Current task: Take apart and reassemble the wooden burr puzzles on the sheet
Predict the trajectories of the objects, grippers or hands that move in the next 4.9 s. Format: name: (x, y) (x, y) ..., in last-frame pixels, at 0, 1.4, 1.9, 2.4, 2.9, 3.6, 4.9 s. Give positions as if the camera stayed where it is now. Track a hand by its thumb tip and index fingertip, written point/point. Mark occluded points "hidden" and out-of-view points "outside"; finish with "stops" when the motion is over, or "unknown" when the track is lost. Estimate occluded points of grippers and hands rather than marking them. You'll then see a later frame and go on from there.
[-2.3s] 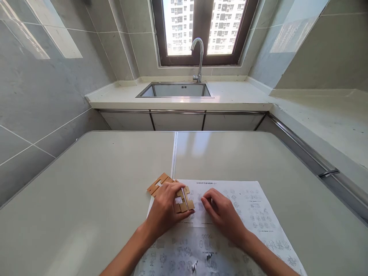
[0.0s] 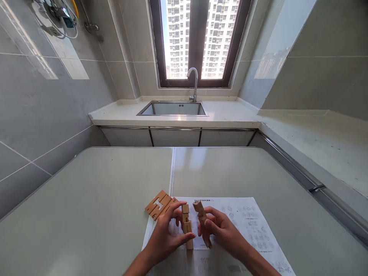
light wooden burr puzzle (base notched bar): (186, 219) (193, 223) (193, 224) (179, 206) (182, 210) (183, 212) (189, 216)
light notched wooden bar: (201, 215) (196, 222) (196, 222) (178, 203) (182, 206) (183, 208) (187, 212)
light notched wooden block: (190, 241) (190, 241) (190, 241) (190, 241) (191, 239) (200, 225) (197, 216)
left hand: (195, 236)/(186, 205) (202, 253)/(194, 215) (202, 251)/(195, 216) (188, 217)/(178, 196) (191, 223)/(182, 200) (193, 225)/(183, 201) (198, 233)/(188, 206)
right hand: (206, 220)/(198, 220) (200, 226)/(200, 223) (200, 225)/(200, 222) (194, 245)/(197, 232) (195, 251)/(186, 234) (198, 242)/(204, 219) (202, 223)/(199, 219)

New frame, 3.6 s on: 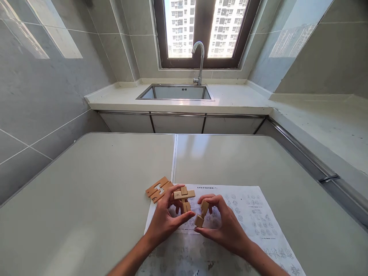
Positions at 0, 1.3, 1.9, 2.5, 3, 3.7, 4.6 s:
light wooden burr puzzle (base notched bar): (185, 199) (190, 204) (194, 211) (195, 210) (203, 201) (241, 182) (246, 182)
light notched wooden block: (202, 214) (199, 205) (199, 212) hidden hidden hidden hidden
brown flat-slat burr puzzle (base notched slat): (161, 191) (161, 191) (161, 191) (161, 191) (161, 191) (166, 188) (191, 211)
brown slat with oval slot: (170, 195) (170, 195) (170, 195) (170, 195) (170, 195) (172, 193) (200, 216)
brown slat with C-shaped notch: (156, 186) (156, 186) (156, 186) (156, 186) (156, 186) (163, 182) (184, 205)
left hand: (195, 212)/(184, 188) (199, 220)/(189, 193) (199, 229)/(196, 202) (204, 233)/(195, 200) (199, 224)/(194, 193) (176, 193)/(167, 178) (179, 198)/(182, 192)
right hand: (198, 227)/(206, 206) (203, 210)/(201, 206) (204, 216)/(200, 212) (202, 212)/(199, 208) (211, 197)/(210, 213) (239, 181)/(237, 187) (211, 197)/(212, 203)

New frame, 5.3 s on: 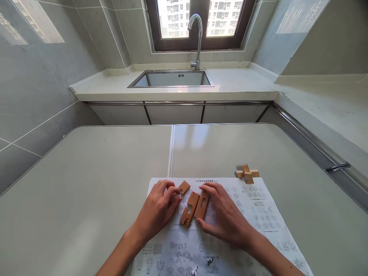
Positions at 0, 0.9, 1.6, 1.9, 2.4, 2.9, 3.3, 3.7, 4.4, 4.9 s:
brown flat-slat burr puzzle (base notched slat): (189, 209) (194, 199) (196, 198) (194, 199) (193, 200) (194, 202) (193, 202) (195, 205) (197, 205) (193, 198)
brown slat with oval slot: (202, 205) (212, 191) (213, 199) (208, 198) (204, 203) (200, 202) (199, 204) (199, 206) (198, 206) (193, 199)
left hand: (177, 197)/(179, 196) (187, 202)/(185, 207) (183, 195)/(181, 214) (181, 194)/(181, 211) (182, 194)/(180, 211) (182, 194)/(179, 211) (183, 195)/(182, 211) (185, 198)/(181, 217) (186, 200)/(182, 219) (180, 194)/(179, 212)
right hand: (202, 217)/(199, 189) (207, 203)/(213, 181) (220, 220)/(215, 184) (211, 222)/(212, 185) (205, 225)/(209, 193) (201, 224)/(206, 197) (201, 224)/(206, 200) (202, 225)/(204, 200) (202, 226)/(203, 200) (201, 224)/(203, 188)

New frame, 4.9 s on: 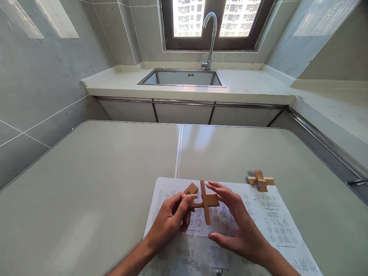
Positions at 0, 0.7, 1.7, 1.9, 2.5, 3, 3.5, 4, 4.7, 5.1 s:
brown flat-slat burr puzzle (base notched slat): (204, 202) (200, 194) (207, 208) (208, 211) (203, 207) (208, 208) (210, 207) (213, 206) (229, 185) (244, 174)
brown slat with oval slot: (205, 202) (201, 194) (209, 208) (210, 211) (212, 208) (212, 205) (213, 203) (215, 200) hidden hidden
brown slat with C-shaped notch: (190, 191) (197, 213) (225, 184) (224, 194) (214, 207) (209, 214) (210, 212) (213, 212) hidden hidden
left hand: (191, 196)/(188, 215) (188, 193)/(191, 211) (197, 204)/(201, 210) (198, 207)/(202, 214) (198, 205)/(203, 213) (196, 204)/(202, 211) (194, 208)/(201, 189) (200, 220)/(203, 190) (206, 228)/(205, 198) (204, 225)/(205, 202)
right hand: (211, 229)/(215, 192) (206, 225)/(202, 201) (226, 192)/(228, 178) (233, 208)/(224, 184) (217, 228)/(211, 197) (211, 233)/(205, 201) (212, 229)/(212, 196) (220, 228)/(217, 198) (243, 180)/(222, 177) (258, 179)/(236, 172)

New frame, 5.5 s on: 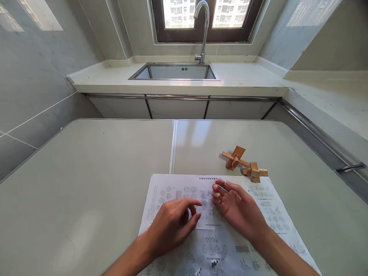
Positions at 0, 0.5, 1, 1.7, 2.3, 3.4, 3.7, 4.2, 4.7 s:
left hand: (196, 214)/(202, 208) (196, 214)/(201, 218) (195, 212)/(201, 216) (176, 158)/(174, 161) (171, 152)/(169, 157) stops
right hand: (225, 182)/(219, 182) (220, 183)/(218, 185) (216, 182)/(213, 186) (213, 170)/(210, 174) (213, 172)/(210, 176) stops

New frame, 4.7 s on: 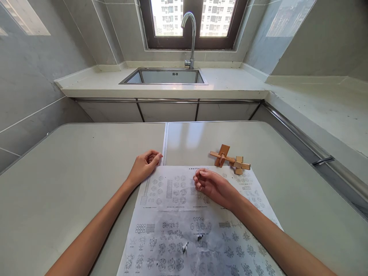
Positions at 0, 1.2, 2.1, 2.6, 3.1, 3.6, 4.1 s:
brown flat-slat burr puzzle (base notched slat): (222, 156) (222, 156) (219, 154) (211, 158) (192, 175) (184, 181) (182, 178)
left hand: (163, 155)/(161, 161) (163, 155)/(161, 161) (162, 155)/(161, 161) (163, 155)/(161, 161) (165, 157)/(163, 162) (185, 168)/(183, 177) (182, 165)/(181, 170)
right hand: (200, 173)/(199, 177) (219, 156)/(211, 170) (221, 158)/(218, 162) (215, 163)/(220, 176) (196, 190)/(211, 206) (193, 188)/(196, 200) (193, 179)/(191, 180)

